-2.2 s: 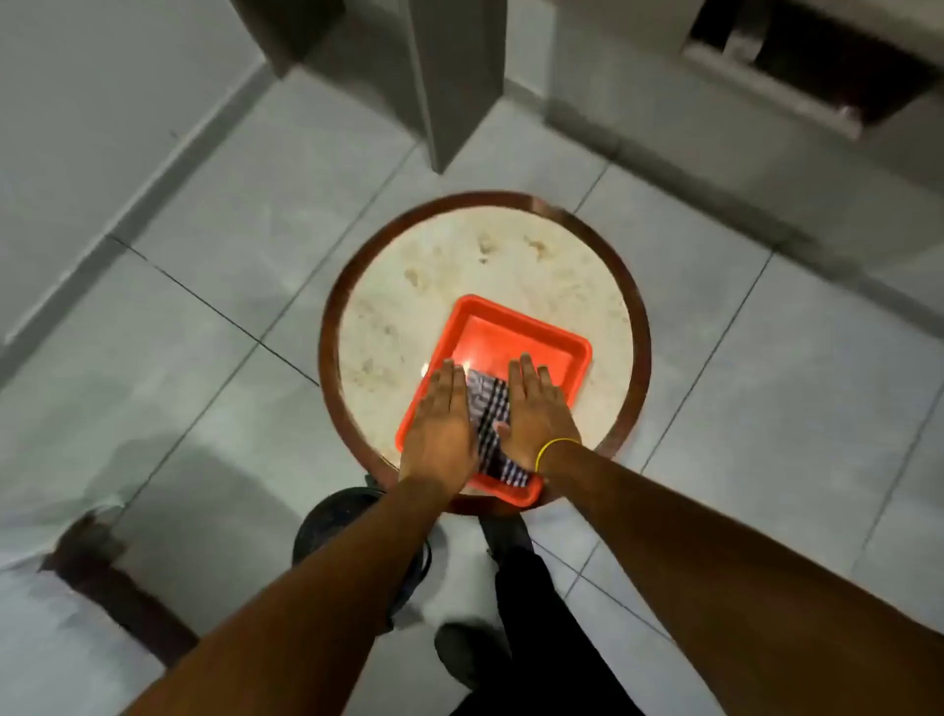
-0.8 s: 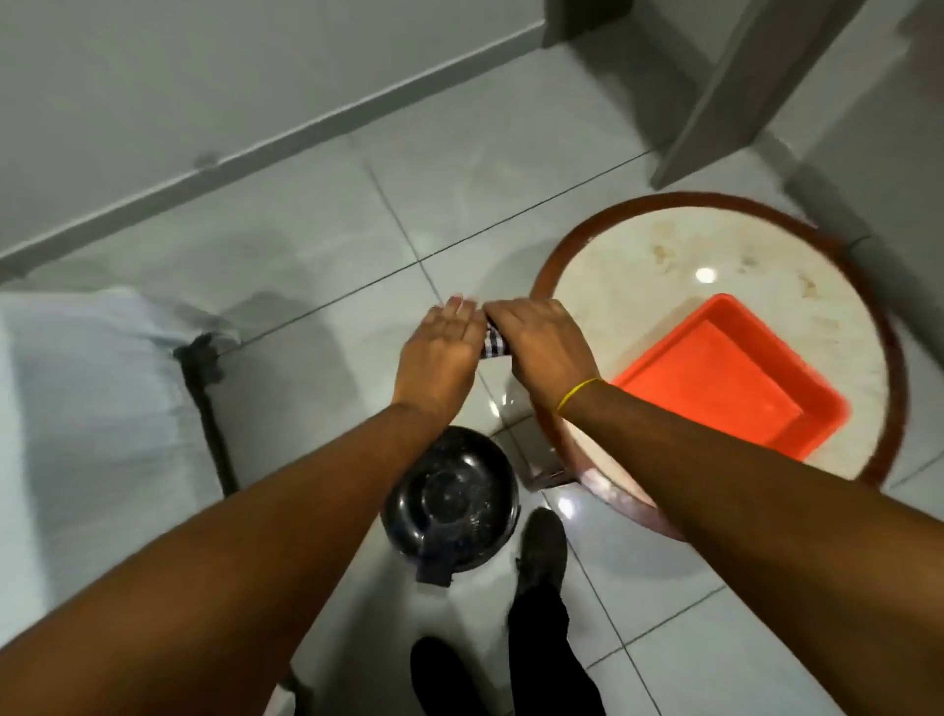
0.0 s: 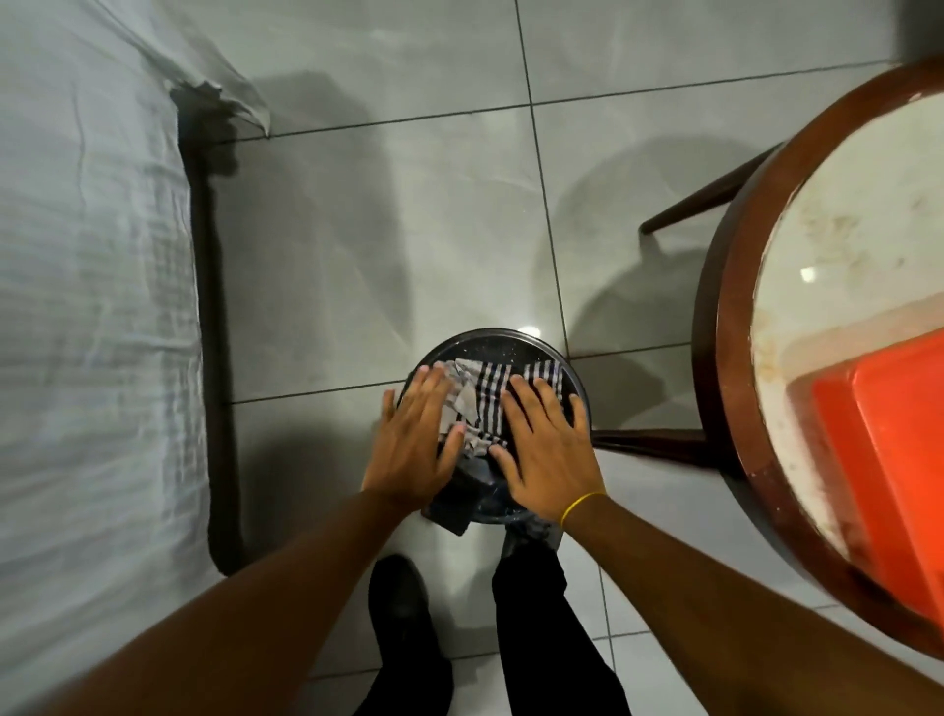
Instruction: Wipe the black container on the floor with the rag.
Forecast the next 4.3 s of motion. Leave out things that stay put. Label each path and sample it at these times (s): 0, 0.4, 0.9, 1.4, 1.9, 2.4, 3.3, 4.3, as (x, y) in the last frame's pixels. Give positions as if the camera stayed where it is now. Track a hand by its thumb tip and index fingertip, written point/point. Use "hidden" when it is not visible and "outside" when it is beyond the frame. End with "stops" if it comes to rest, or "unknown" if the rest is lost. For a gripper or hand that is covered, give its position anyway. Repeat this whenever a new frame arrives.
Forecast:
black-and-white checkered rag: (490, 399) (495, 407) (462, 376) (554, 361) (573, 402) (460, 340) (586, 438) (554, 359)
left hand: (458, 425)/(448, 377) (403, 383)/(404, 388) (424, 379)/(421, 367) (409, 366)/(414, 396) (408, 367)/(415, 393) (403, 371)/(413, 394) stops
right hand: (496, 443)/(512, 389) (452, 388)/(498, 347) (421, 418)/(409, 364) (543, 338)/(583, 328) (584, 387)/(617, 402) (403, 371)/(418, 346) (601, 429)/(611, 430) (516, 327)/(552, 299)

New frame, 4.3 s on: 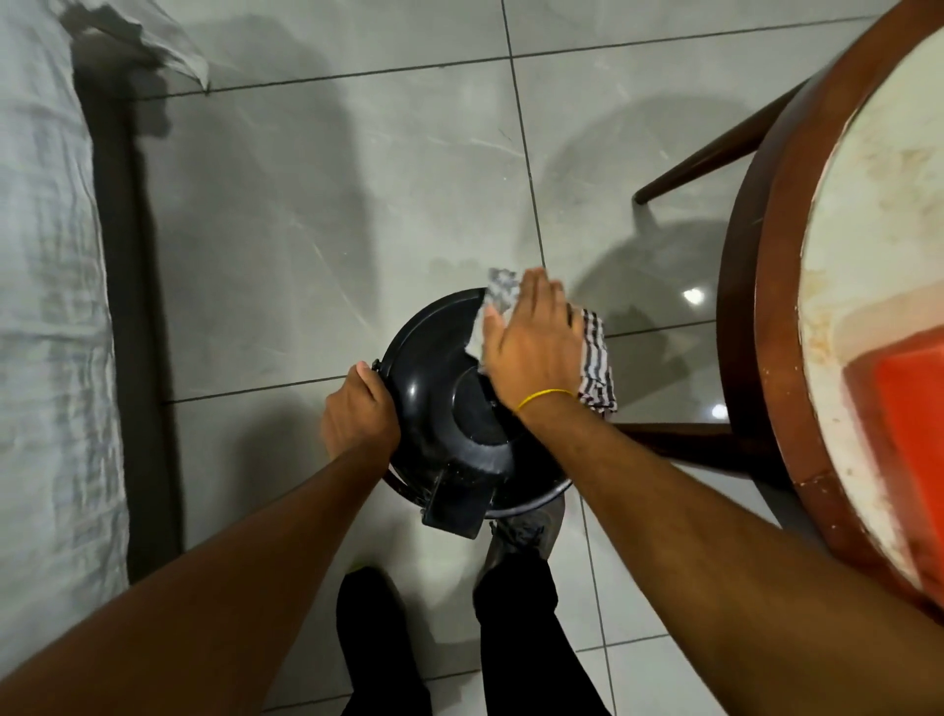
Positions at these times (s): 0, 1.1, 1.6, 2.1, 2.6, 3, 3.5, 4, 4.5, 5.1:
black-and-white checkered rag: (541, 343) (560, 442) (552, 365) (550, 409) (514, 434) (496, 435) (560, 470) (569, 385) (455, 327) (564, 385)
left hand: (358, 365)/(371, 390) (363, 362)/(376, 398) (362, 367)/(385, 401) (368, 360)/(382, 398) (370, 359)/(382, 394) (378, 355)/(388, 392) (376, 355)/(385, 396) (382, 354)/(388, 398) (394, 371)/(387, 388) (397, 351)/(402, 395)
right hand: (495, 305)/(537, 272) (517, 454)/(552, 392) (498, 335)/(550, 297) (493, 454)/(500, 382) (432, 478)/(454, 394) (423, 486)/(439, 402) (535, 520)/(541, 446) (552, 370)/(598, 338) (380, 361)/(393, 339) (533, 332)/(582, 325)

